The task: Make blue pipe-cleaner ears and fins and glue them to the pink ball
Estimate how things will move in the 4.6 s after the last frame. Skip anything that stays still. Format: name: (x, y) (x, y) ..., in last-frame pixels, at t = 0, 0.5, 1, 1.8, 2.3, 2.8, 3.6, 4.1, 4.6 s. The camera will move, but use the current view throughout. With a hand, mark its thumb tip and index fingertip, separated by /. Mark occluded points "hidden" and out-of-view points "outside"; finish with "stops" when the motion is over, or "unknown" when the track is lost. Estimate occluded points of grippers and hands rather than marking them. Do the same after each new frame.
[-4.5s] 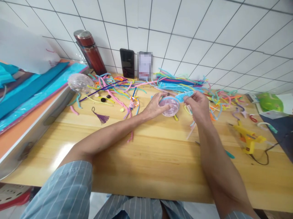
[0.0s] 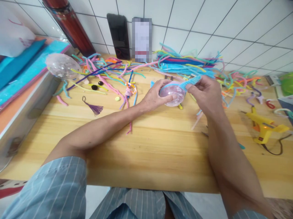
pink translucent ball: (173, 94) (172, 94) (172, 94) (171, 95) (175, 100) (175, 100) (177, 102) (175, 101) (174, 98)
blue pipe-cleaner triangular ear: (189, 83) (189, 84) (189, 84) (189, 86) (189, 105) (187, 111) (190, 102) (188, 92) (188, 85)
left hand: (176, 97)/(172, 84) (178, 97)/(172, 84) (177, 98)/(172, 84) (179, 100)/(170, 86) (178, 109)/(177, 95) (177, 112)/(178, 97) (178, 103)/(182, 100) (180, 96)/(180, 95) (182, 88)/(181, 88)
right hand: (183, 85)/(189, 87) (186, 88)/(188, 87) (183, 86)/(188, 88) (180, 90)/(187, 91) (182, 107)/(186, 102) (186, 112)/(188, 106) (187, 103)/(187, 102) (185, 98)/(187, 99) (184, 92)/(187, 95)

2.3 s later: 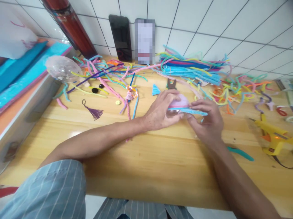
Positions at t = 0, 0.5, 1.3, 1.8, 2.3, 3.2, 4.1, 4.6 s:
blue pipe-cleaner triangular ear: (194, 112) (190, 118) (195, 109) (192, 98) (193, 91) stops
left hand: (181, 116)/(181, 101) (180, 119)/(182, 104) (181, 110)/(186, 108) (184, 102)/(183, 101) (186, 94)/(184, 94) (186, 93)/(182, 94) (182, 93)/(182, 94) (183, 93)/(184, 94)
right hand: (186, 114)/(190, 109) (190, 119)/(192, 114) (191, 110)/(191, 108) (189, 104)/(191, 105) (188, 98)/(190, 101) (186, 96)/(188, 100) (188, 98)/(183, 96) (188, 98)/(184, 96)

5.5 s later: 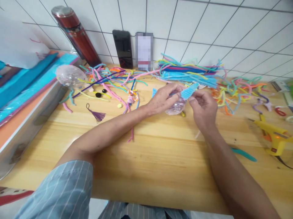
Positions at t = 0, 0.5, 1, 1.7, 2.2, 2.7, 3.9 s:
left hand: (181, 95)/(182, 96) (185, 96)/(182, 96) (186, 97)/(180, 96) (188, 96)/(181, 96) (186, 96)/(181, 95) (179, 112)/(184, 92) (179, 111)/(185, 93)
right hand: (189, 97)/(190, 95) (186, 99)/(188, 101) (186, 100)/(188, 103) (181, 102)/(183, 97) (177, 107)/(180, 95) unknown

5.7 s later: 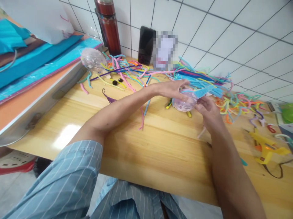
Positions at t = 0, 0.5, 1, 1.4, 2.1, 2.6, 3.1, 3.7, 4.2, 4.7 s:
blue pipe-cleaner triangular ear: (202, 92) (204, 93) (204, 96) (204, 96) (207, 96) (211, 96) (211, 96) (205, 96) stops
blue pipe-cleaner triangular ear: (168, 90) (168, 90) (168, 90) (179, 91) (216, 92) (217, 108) (210, 108) (192, 75) (194, 84) (195, 86)
right hand: (195, 105)/(197, 97) (187, 108)/(193, 101) (191, 108)/(195, 102) (192, 108)/(197, 103) (220, 106)/(222, 98) (211, 113)/(216, 102) (203, 108)/(203, 109) (188, 107)/(198, 103) (183, 107)/(193, 103) (183, 108)/(193, 102)

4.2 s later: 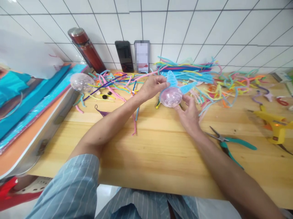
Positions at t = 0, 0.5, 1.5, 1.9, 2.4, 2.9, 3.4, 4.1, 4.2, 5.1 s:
blue pipe-cleaner triangular ear: (172, 79) (173, 81) (172, 81) (171, 80) (171, 79) (165, 78) (169, 77) (172, 80) stops

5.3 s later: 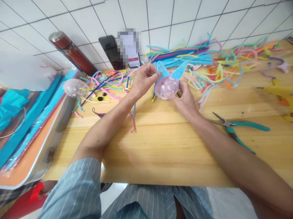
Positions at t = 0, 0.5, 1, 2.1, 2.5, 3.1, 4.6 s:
blue pipe-cleaner triangular ear: (163, 69) (175, 76) (184, 66) (193, 64) (188, 62) (181, 70) (162, 64)
left hand: (165, 72)/(155, 75) (176, 76)/(166, 78) (191, 68)/(180, 66) (182, 64)/(178, 66) (195, 67)/(184, 69) (179, 69)/(174, 70) (165, 68)/(158, 67)
right hand: (165, 93)/(173, 81) (192, 75)/(193, 71) (191, 61)/(189, 56) (203, 54)/(196, 50) (195, 54)/(188, 49) (188, 66)/(184, 61) (192, 54)/(188, 50)

